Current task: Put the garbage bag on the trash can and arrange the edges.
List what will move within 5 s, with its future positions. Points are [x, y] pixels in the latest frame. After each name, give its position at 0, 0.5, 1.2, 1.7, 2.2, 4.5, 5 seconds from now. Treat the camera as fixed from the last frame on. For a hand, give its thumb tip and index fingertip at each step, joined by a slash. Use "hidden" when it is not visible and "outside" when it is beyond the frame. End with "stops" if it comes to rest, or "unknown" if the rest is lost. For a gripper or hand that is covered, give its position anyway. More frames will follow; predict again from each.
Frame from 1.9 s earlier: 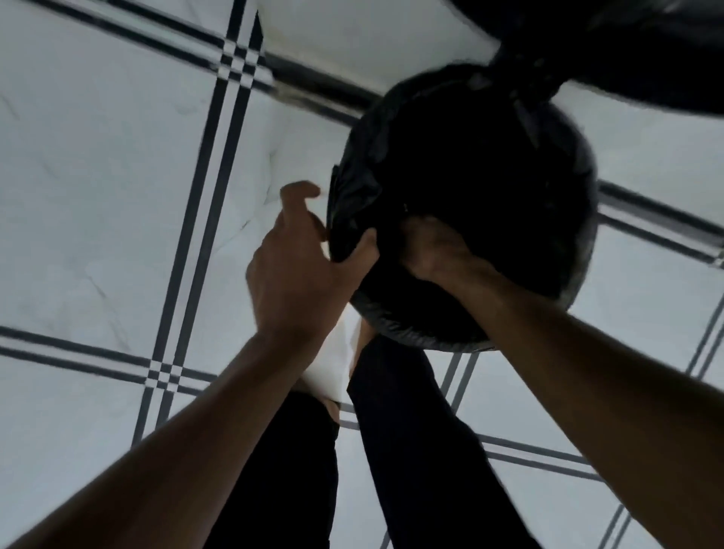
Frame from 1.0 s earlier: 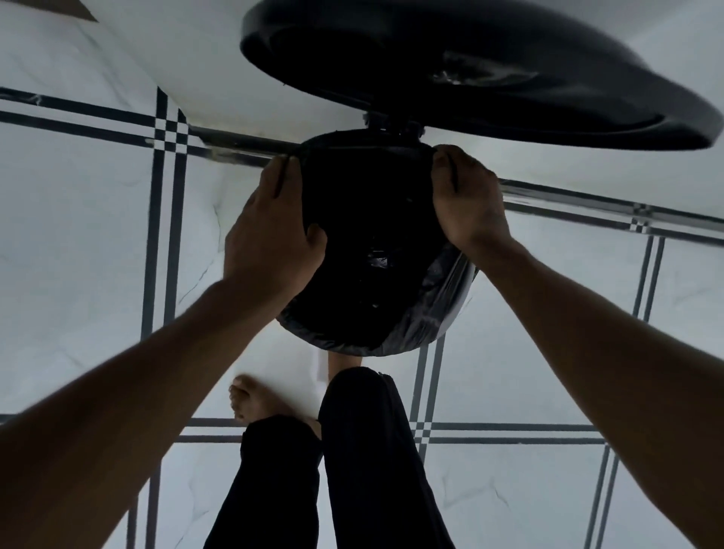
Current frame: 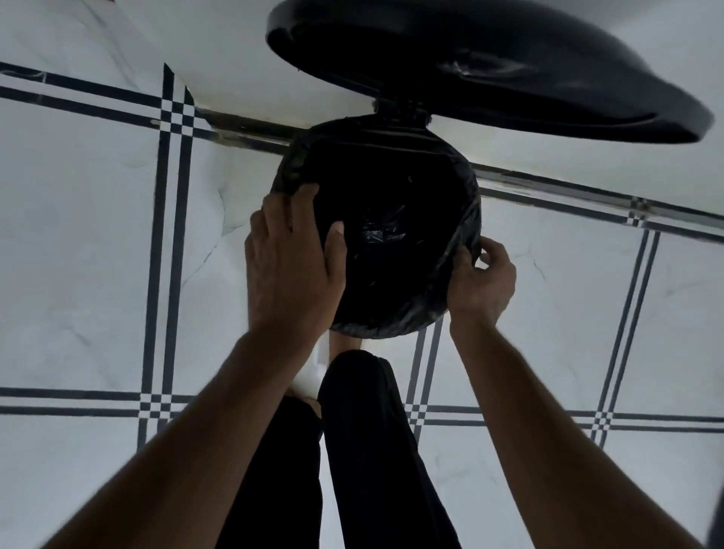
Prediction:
black garbage bag: [379, 226] [375, 223] [374, 221] [374, 221] [375, 218] [381, 226] [408, 222]
left hand: [334, 223]/[308, 189] [397, 345]/[396, 323] [430, 354]/[440, 323] [426, 342]/[436, 337] [417, 350]/[431, 341] [286, 126]/[289, 136] [281, 159]/[293, 175]
right hand: [469, 249]/[473, 238] [480, 258]/[484, 265] [465, 278]/[484, 274] [459, 294]/[447, 289] [443, 299]/[444, 291] [476, 167]/[476, 149] [345, 214]/[356, 182]

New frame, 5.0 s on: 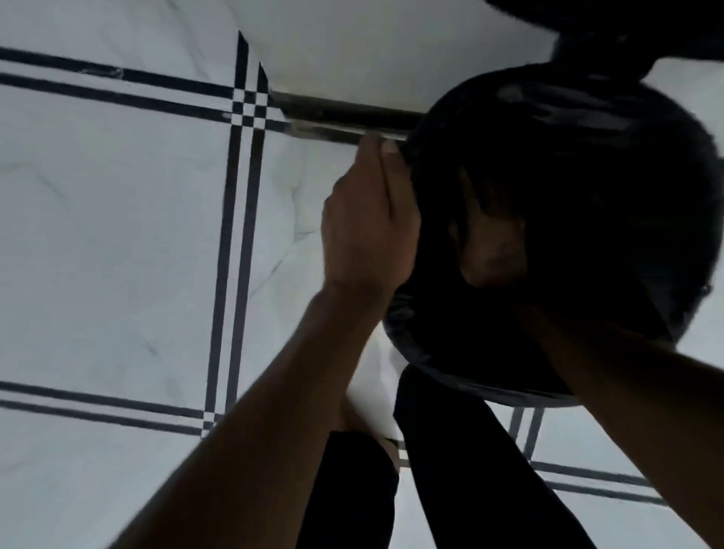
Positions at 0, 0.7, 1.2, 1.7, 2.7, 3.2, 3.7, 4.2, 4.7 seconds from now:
black garbage bag: [560, 232] [545, 224] [532, 224] [524, 225] [534, 234] [522, 248] [526, 239] [542, 237] [540, 233]
left hand: [390, 139]/[401, 165] [382, 144]/[395, 172] [378, 144]/[392, 169] [328, 198]/[338, 213] [341, 280]/[348, 293] [550, 75]/[500, 89] [426, 90]/[431, 116] [350, 256]/[395, 274] [349, 271]/[398, 297]
right hand: [448, 218]/[462, 176] [427, 231]/[433, 230] [435, 267]/[458, 236] [593, 258]/[575, 256] outside [636, 112]/[618, 134] [666, 119]/[647, 134] outside/[714, 204] [671, 354]/[579, 339]

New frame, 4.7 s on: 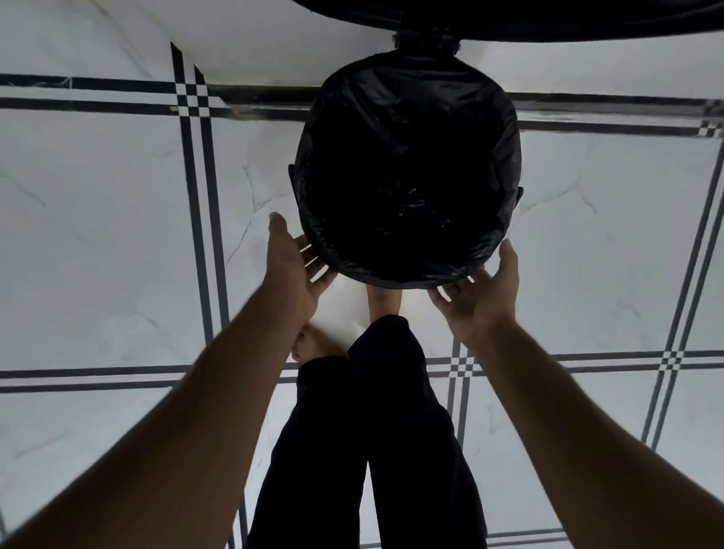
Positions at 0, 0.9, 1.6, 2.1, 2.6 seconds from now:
black trash can lid: [509, 17] [509, 17] [468, 111] [420, 161] [413, 163]
left hand: [281, 213]/[322, 229] [268, 213]/[273, 222] [382, 118]/[365, 95] [392, 242]/[335, 179] [379, 252]/[330, 186]
right hand: [496, 237]/[454, 242] [525, 235]/[491, 243] [655, 162]/[677, 98] [523, 229]/[518, 211] [479, 218]/[502, 202]

